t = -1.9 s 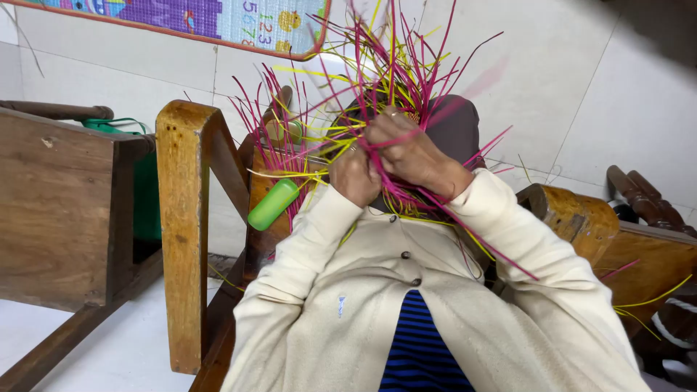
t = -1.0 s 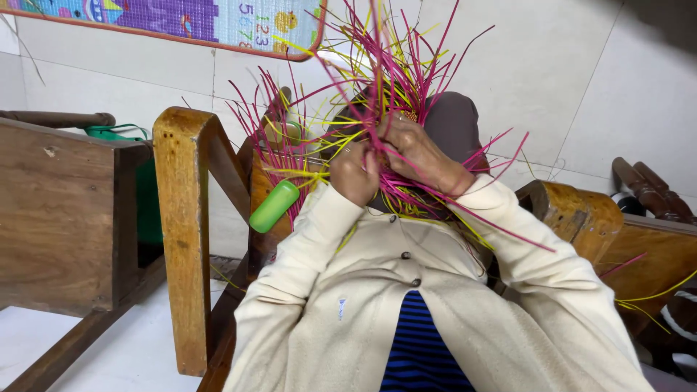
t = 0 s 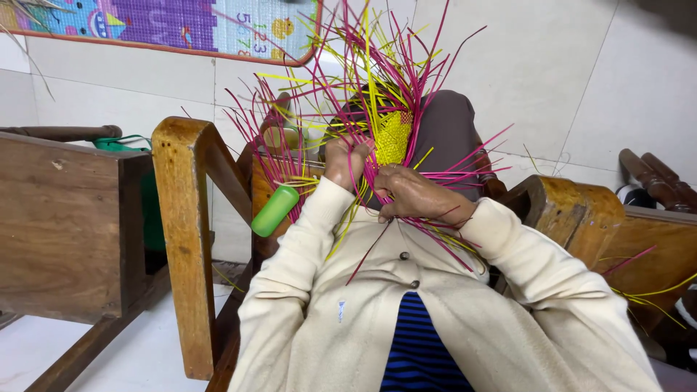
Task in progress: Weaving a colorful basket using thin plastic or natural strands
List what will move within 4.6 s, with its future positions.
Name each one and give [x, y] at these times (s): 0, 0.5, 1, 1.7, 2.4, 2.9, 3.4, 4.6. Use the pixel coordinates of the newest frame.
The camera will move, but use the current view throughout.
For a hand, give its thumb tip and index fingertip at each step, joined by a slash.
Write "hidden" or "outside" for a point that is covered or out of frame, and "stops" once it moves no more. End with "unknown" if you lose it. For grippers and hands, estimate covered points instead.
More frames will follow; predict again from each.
left hand: [373, 143]/[376, 143] [381, 140]/[378, 135] [382, 140]/[385, 131] [385, 131]/[369, 134] [370, 135]/[374, 138] [369, 140]/[371, 143] [375, 133]/[376, 142] [373, 138]/[374, 141]
right hand: [378, 223]/[385, 197] [383, 156]/[386, 157] [381, 144]/[378, 133] [299, 241]/[295, 244] [389, 120]/[385, 131] [387, 114]/[387, 115] [384, 138]/[390, 146] [382, 74]/[379, 81]

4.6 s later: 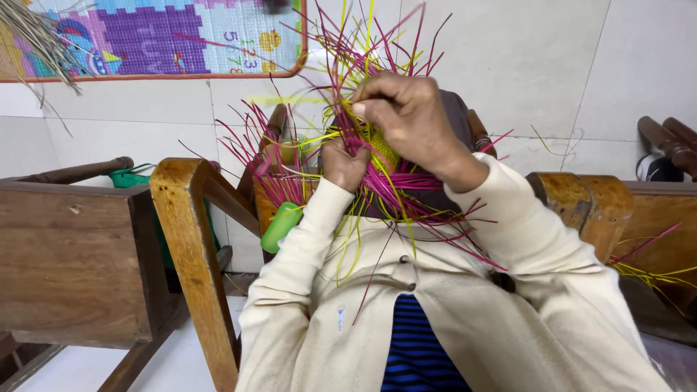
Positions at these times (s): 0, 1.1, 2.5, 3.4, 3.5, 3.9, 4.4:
left hand: [365, 149]/[367, 152] [314, 100]/[315, 101] [360, 149]/[368, 150] [361, 149]/[366, 148] [362, 148]/[367, 145] [359, 149]/[365, 152] [372, 147]/[366, 154]
right hand: [355, 101]/[353, 108] [367, 189]/[370, 179] [365, 138]/[365, 145] [367, 127]/[365, 132] [372, 144]/[371, 142] [377, 156]/[379, 162] [373, 135]/[374, 141]

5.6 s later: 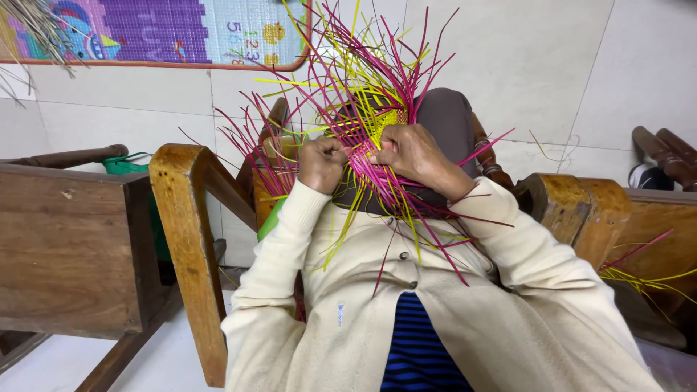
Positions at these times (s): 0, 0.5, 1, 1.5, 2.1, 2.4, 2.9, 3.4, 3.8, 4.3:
left hand: [347, 149]/[349, 153] [351, 155]/[353, 157] [348, 159]/[354, 161] [353, 156]/[353, 156] [358, 153]/[366, 151] [363, 150]/[363, 149] [353, 150]/[359, 151] [362, 144]/[364, 146] [362, 143]/[364, 143] [365, 144]/[366, 151]
right hand: [374, 158]/[390, 152] [351, 141]/[349, 144] [356, 159]/[352, 158] [354, 141]/[357, 139] [362, 155]/[358, 154] [369, 134]/[367, 137] [367, 154]/[363, 154] [364, 126]/[360, 127] [367, 151]/[366, 153] [367, 126]/[373, 128]

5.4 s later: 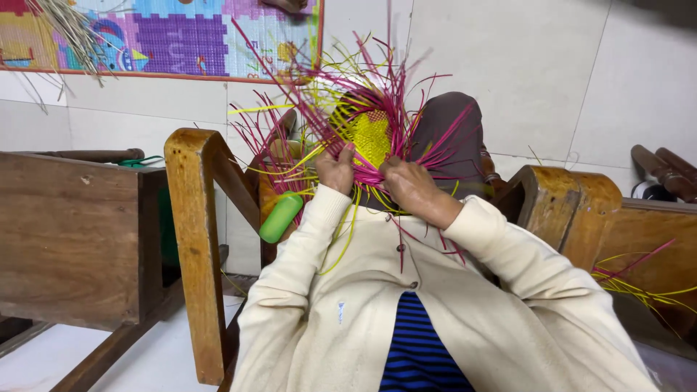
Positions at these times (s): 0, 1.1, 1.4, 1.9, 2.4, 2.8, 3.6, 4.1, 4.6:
pink and yellow woven basket: [368, 137] [357, 139] [353, 139] [349, 124] [335, 112] [351, 125] [347, 134] [365, 138] [359, 141]
left hand: [352, 148]/[354, 157] [338, 152]/[341, 157] [335, 154]/[334, 155] [335, 142]/[329, 142] [323, 130]/[305, 144] [342, 143]/[340, 149] [332, 156]/[329, 162] [358, 152]/[354, 149] [351, 148]/[351, 155]
right hand: [386, 183]/[384, 177] [365, 197]/[372, 175] [377, 196]/[370, 167] [390, 165]/[381, 143] [384, 138]/[371, 119] [389, 176]/[384, 155] [390, 189]/[386, 157] [374, 172]/[367, 163] [354, 147]/[349, 145]

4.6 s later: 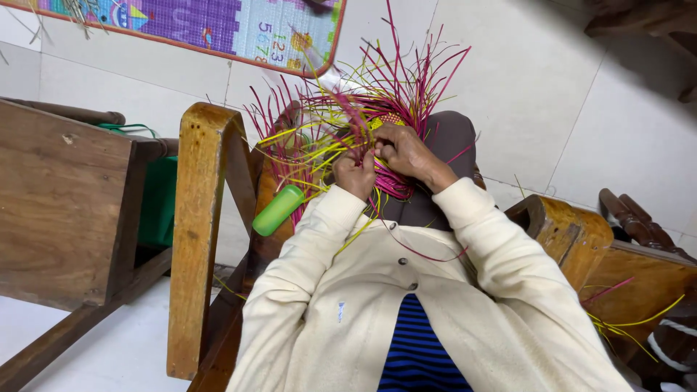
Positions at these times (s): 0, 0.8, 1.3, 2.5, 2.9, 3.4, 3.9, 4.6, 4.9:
left hand: [371, 150]/[370, 156] [360, 153]/[360, 156] [359, 155]/[363, 158] [363, 152]/[366, 153] [365, 149]/[366, 153] [377, 149]/[371, 137] [368, 146]/[371, 151] [361, 156]/[362, 159] [360, 160]/[365, 156]
right hand: [376, 149]/[371, 146] [343, 201]/[333, 194] [381, 152]/[388, 166] [372, 148]/[369, 145] [369, 148]/[376, 150] [371, 133]/[372, 134] [377, 152]/[380, 154] [385, 186]/[384, 186] [375, 161]/[375, 160]

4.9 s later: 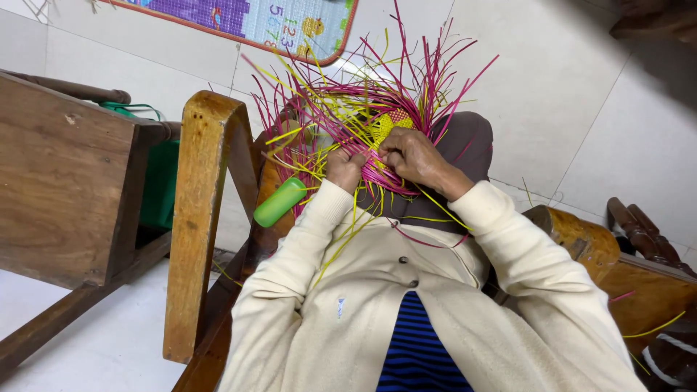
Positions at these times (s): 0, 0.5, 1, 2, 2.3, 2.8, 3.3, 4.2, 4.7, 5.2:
left hand: [366, 155]/[372, 152] [364, 156]/[368, 160] [368, 157]/[369, 167] [369, 150]/[375, 153] [374, 151]/[371, 158] [375, 148]/[378, 146] [373, 149]/[374, 155] [362, 155]/[362, 161] stops
right hand: [381, 158]/[381, 157] [373, 141]/[368, 144] [371, 147]/[367, 140] [386, 157]/[379, 159] [363, 138]/[358, 137] [378, 142]/[369, 136] [390, 142]/[385, 146] [393, 162]/[396, 153] [372, 156]/[360, 157] [369, 158]/[361, 154]

